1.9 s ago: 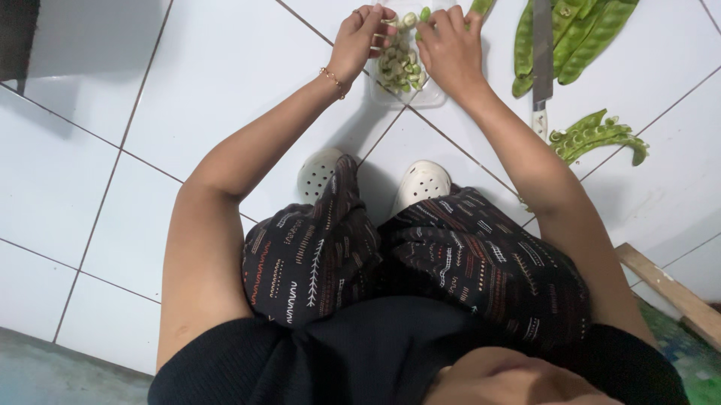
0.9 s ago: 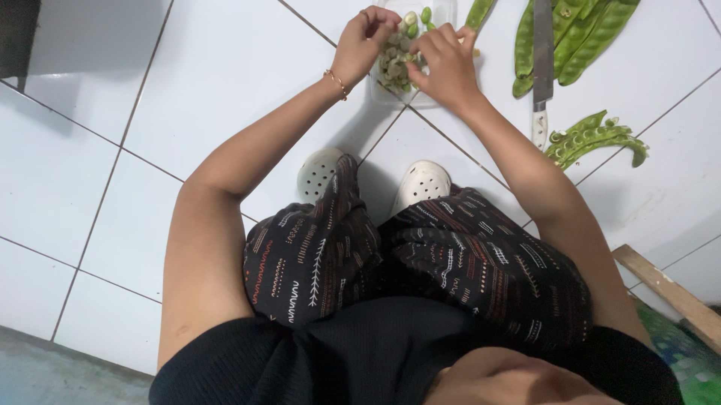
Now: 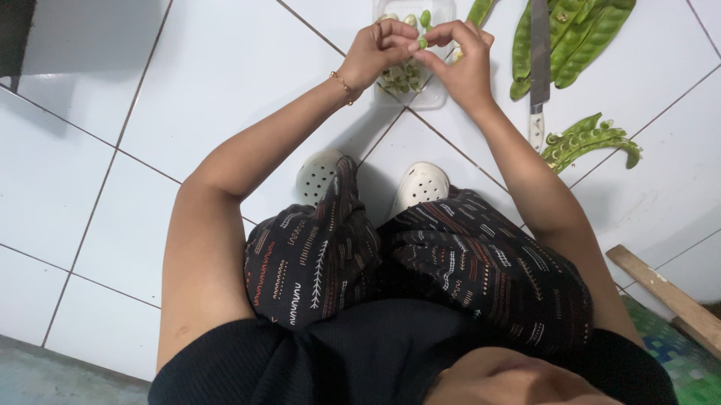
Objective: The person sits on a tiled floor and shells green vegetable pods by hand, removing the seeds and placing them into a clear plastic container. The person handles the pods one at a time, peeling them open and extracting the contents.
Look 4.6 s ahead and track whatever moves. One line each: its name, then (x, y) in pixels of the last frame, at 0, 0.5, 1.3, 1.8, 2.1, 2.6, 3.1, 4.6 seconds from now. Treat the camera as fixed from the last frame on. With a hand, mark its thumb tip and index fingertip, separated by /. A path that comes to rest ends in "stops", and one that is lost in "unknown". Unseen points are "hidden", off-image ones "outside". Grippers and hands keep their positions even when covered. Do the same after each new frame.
right hand: (417, 55)/(430, 41) (430, 41)/(436, 35) (428, 47)/(434, 47) (436, 40)/(443, 40) (437, 38)/(444, 40) (439, 37)/(445, 37) (438, 38)/(443, 38) (436, 48)/(430, 37)

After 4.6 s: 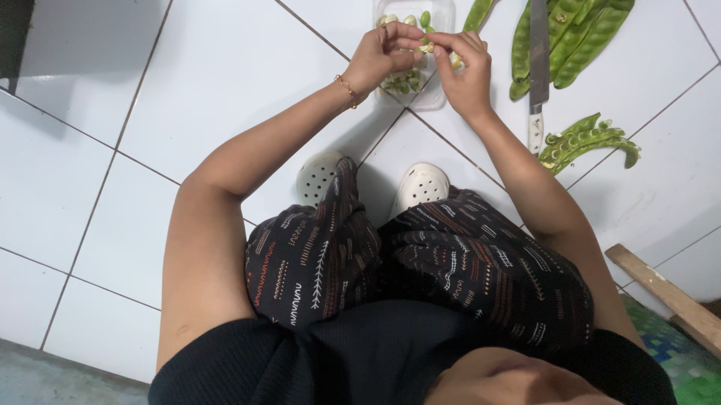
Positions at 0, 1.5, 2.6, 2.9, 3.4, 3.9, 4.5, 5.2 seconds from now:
green bean seed: (426, 46) (422, 49) (418, 49) (418, 49) (418, 51) (420, 56) (421, 57) (419, 63)
right hand: (436, 49)/(430, 38) (437, 45)/(436, 39) (456, 65)/(468, 58) (457, 66)/(465, 62) (464, 62)/(465, 59) (454, 58)/(458, 56) (432, 65)/(437, 60) (419, 70)/(424, 62)

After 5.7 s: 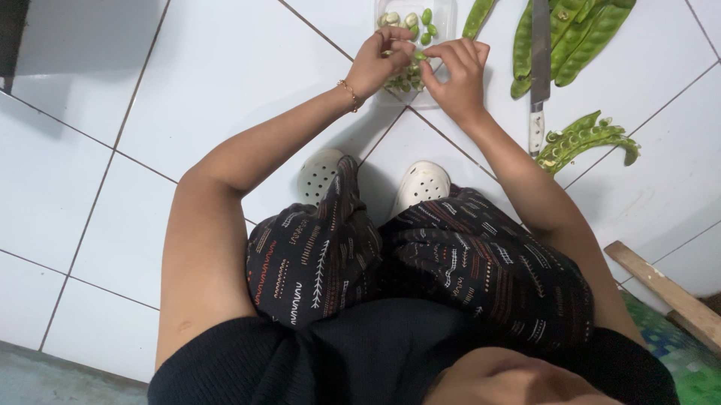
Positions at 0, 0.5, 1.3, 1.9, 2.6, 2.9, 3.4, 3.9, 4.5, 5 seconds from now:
left hand: (409, 53)/(409, 39) (405, 54)/(409, 41) (402, 56)/(409, 45) (402, 55)/(410, 46) (400, 56)/(409, 46) (402, 55)/(409, 45) (401, 57)/(408, 47) (410, 62)/(414, 48) (411, 55)/(418, 46) (413, 58)/(416, 53)
right hand: (423, 62)/(428, 57) (433, 58)/(435, 49) (434, 59)/(433, 51) (436, 56)/(432, 46) (421, 73)/(421, 55) (414, 83)/(414, 60) (415, 82)/(418, 68) (425, 63)/(429, 55) (415, 66)/(428, 50) (418, 60)/(427, 54)

